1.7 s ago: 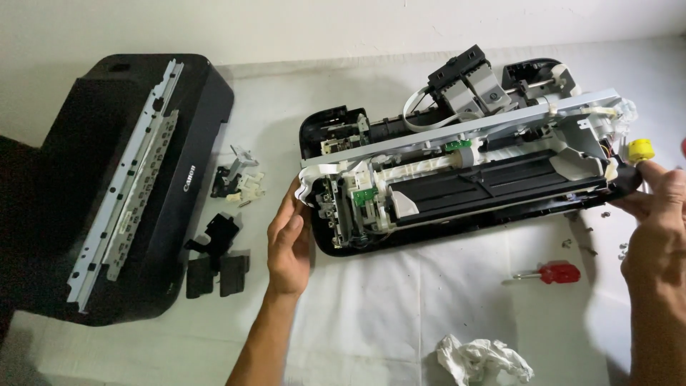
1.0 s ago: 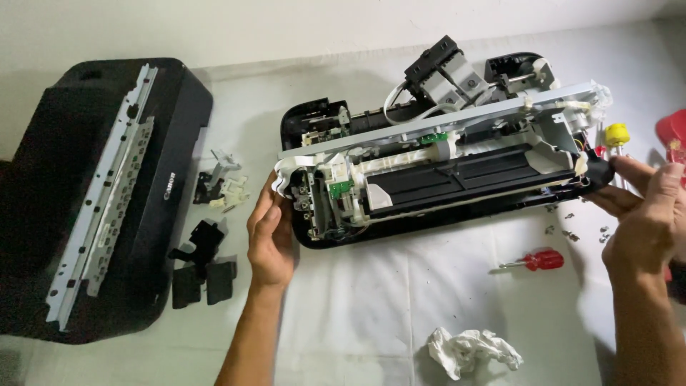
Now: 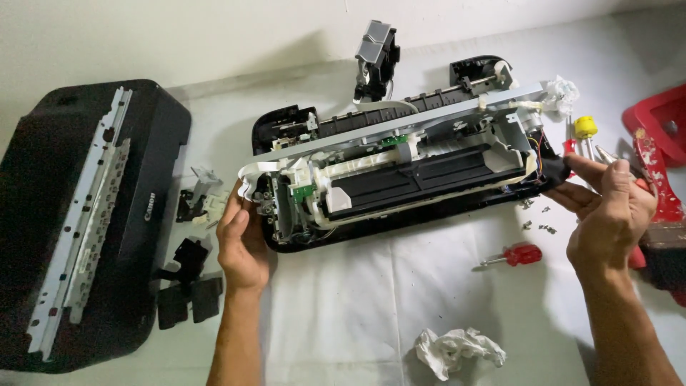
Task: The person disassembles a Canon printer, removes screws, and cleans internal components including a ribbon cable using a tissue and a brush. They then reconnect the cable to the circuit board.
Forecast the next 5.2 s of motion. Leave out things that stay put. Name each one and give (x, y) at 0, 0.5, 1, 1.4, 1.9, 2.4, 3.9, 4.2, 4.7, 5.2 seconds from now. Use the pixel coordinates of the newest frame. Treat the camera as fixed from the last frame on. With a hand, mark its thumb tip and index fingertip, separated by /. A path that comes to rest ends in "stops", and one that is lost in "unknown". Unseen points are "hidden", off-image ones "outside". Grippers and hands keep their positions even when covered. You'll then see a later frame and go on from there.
open printer chassis: (405, 163) (405, 163) (394, 161) (391, 163) (410, 157) stops
left hand: (244, 215)/(251, 171) (247, 212)/(248, 171) (250, 230)/(225, 190) (253, 233)/(226, 193) (395, 249)/(392, 218) (342, 220)/(398, 210) (474, 238)/(481, 236) stops
right hand: (619, 162)/(575, 161) (594, 159)/(564, 154) (516, 199)/(524, 191) (526, 194)/(538, 188) (554, 175)/(553, 166) (561, 178)/(555, 166) (524, 190)/(524, 181) (542, 192)/(538, 177) (539, 190)/(539, 177) (535, 182)/(532, 178)

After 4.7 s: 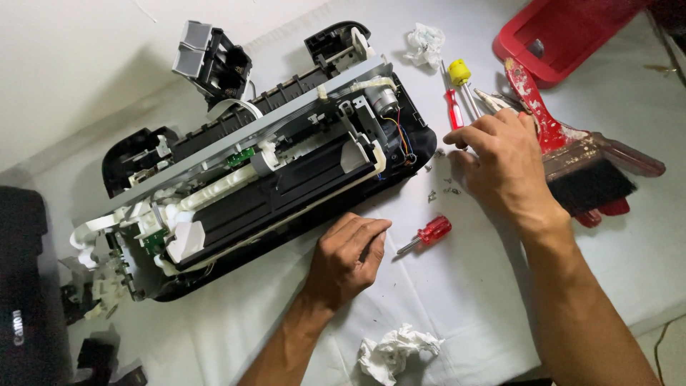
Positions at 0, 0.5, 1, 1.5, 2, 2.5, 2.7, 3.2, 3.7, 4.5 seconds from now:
right hand: (454, 157)/(450, 144) (448, 150)/(443, 146) (448, 158)/(445, 151) (461, 145)/(465, 138) (455, 156)/(456, 154) (456, 157)/(462, 145) (457, 152)/(456, 147) (475, 153)/(471, 140) (476, 157)/(471, 139) (452, 164)/(451, 161)

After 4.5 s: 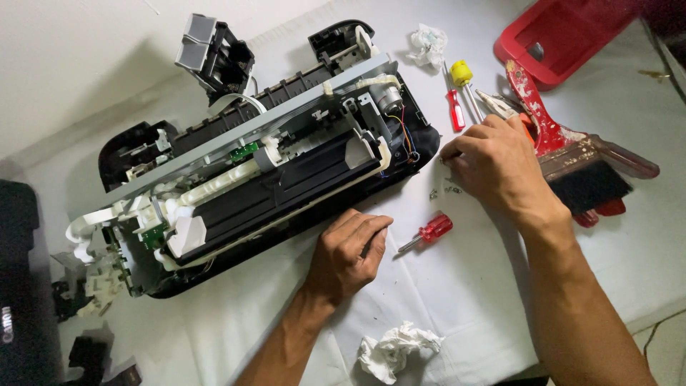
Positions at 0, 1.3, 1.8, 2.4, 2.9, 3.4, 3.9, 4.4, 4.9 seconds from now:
left hand: (383, 227)/(391, 224) (409, 201)/(415, 204) (422, 187)/(424, 200) (405, 203)/(408, 208) (386, 223)/(388, 215) (384, 221)/(387, 214) (408, 194)/(412, 195) (422, 183)/(424, 186) (422, 182)/(426, 188)
right hand: (451, 163)/(450, 160) (465, 146)/(461, 140) (459, 150)/(456, 144) (458, 169)/(460, 164) (445, 176)/(455, 174) (439, 142)/(440, 132) (466, 152)/(460, 146) (452, 184)/(449, 181) (456, 190)/(457, 184)

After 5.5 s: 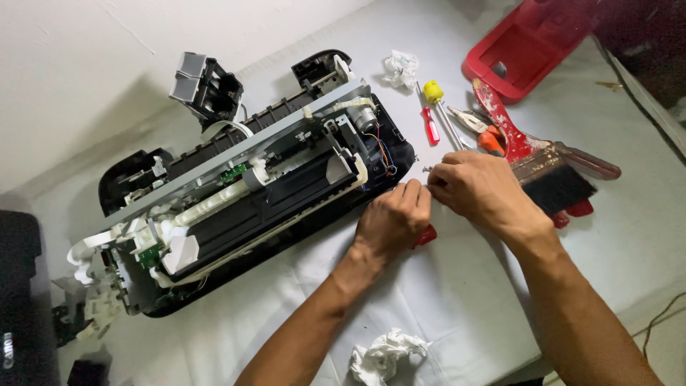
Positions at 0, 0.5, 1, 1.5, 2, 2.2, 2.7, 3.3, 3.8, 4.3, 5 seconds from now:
left hand: (414, 198)/(417, 203) (421, 196)/(425, 202) (409, 217)/(407, 216) (372, 254)/(371, 241) (364, 245)/(365, 235) (366, 247)/(366, 237) (364, 245)/(365, 236) (304, 247)/(288, 230) (262, 240)/(267, 220) (258, 242)/(264, 222) (280, 247)/(272, 225)
right hand: (427, 188)/(443, 183) (458, 179)/(456, 176) (458, 202)/(452, 197) (467, 201)/(465, 191) (466, 196)/(461, 186) (466, 190)/(462, 188) (452, 193)/(455, 187) (426, 156)/(427, 127) (417, 155)/(420, 138) (413, 160)/(419, 142) (396, 159)/(391, 157)

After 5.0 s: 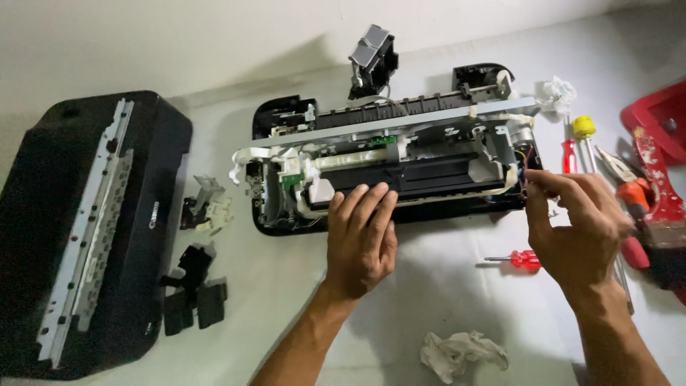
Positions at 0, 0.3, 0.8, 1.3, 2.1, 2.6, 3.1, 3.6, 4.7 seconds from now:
left hand: (389, 219)/(393, 196) (382, 219)/(391, 197) (395, 221)/(390, 195) (441, 121)/(445, 119) (444, 115)/(449, 113) (453, 115)/(452, 112) (449, 113)/(452, 107) (456, 111)/(454, 107) (446, 114)/(446, 122)
right hand: (533, 178)/(530, 175) (527, 164)/(525, 163) (476, 165)/(471, 166) (543, 137)/(546, 120) (484, 122)/(489, 97) (489, 103)/(483, 102) (478, 106)/(482, 110) (478, 107)/(477, 104) (489, 143)/(480, 145)

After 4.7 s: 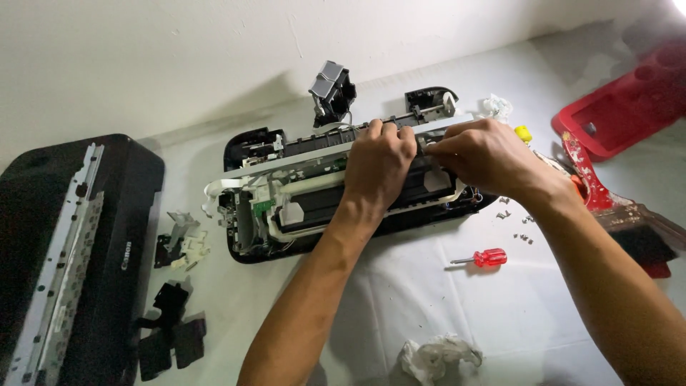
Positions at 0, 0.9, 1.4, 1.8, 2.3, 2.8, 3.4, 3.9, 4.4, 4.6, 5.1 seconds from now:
left hand: (397, 139)/(398, 146) (404, 133)/(403, 141) (408, 129)/(405, 131) (326, 135)/(328, 129) (313, 167)/(317, 153) (339, 157)/(338, 161) (337, 163)/(338, 160) (300, 171)/(302, 161) (301, 164)/(303, 162) (268, 171)/(275, 152) (260, 163)/(260, 161)
right hand: (436, 161)/(429, 163) (432, 146)/(431, 145) (432, 144)/(429, 121) (394, 154)/(393, 143) (372, 150)/(375, 145) (370, 153)/(381, 153) (363, 157)/(375, 154) (369, 155)/(378, 157) (361, 159)/(372, 155) (361, 159)/(368, 157) (351, 156)/(367, 154)

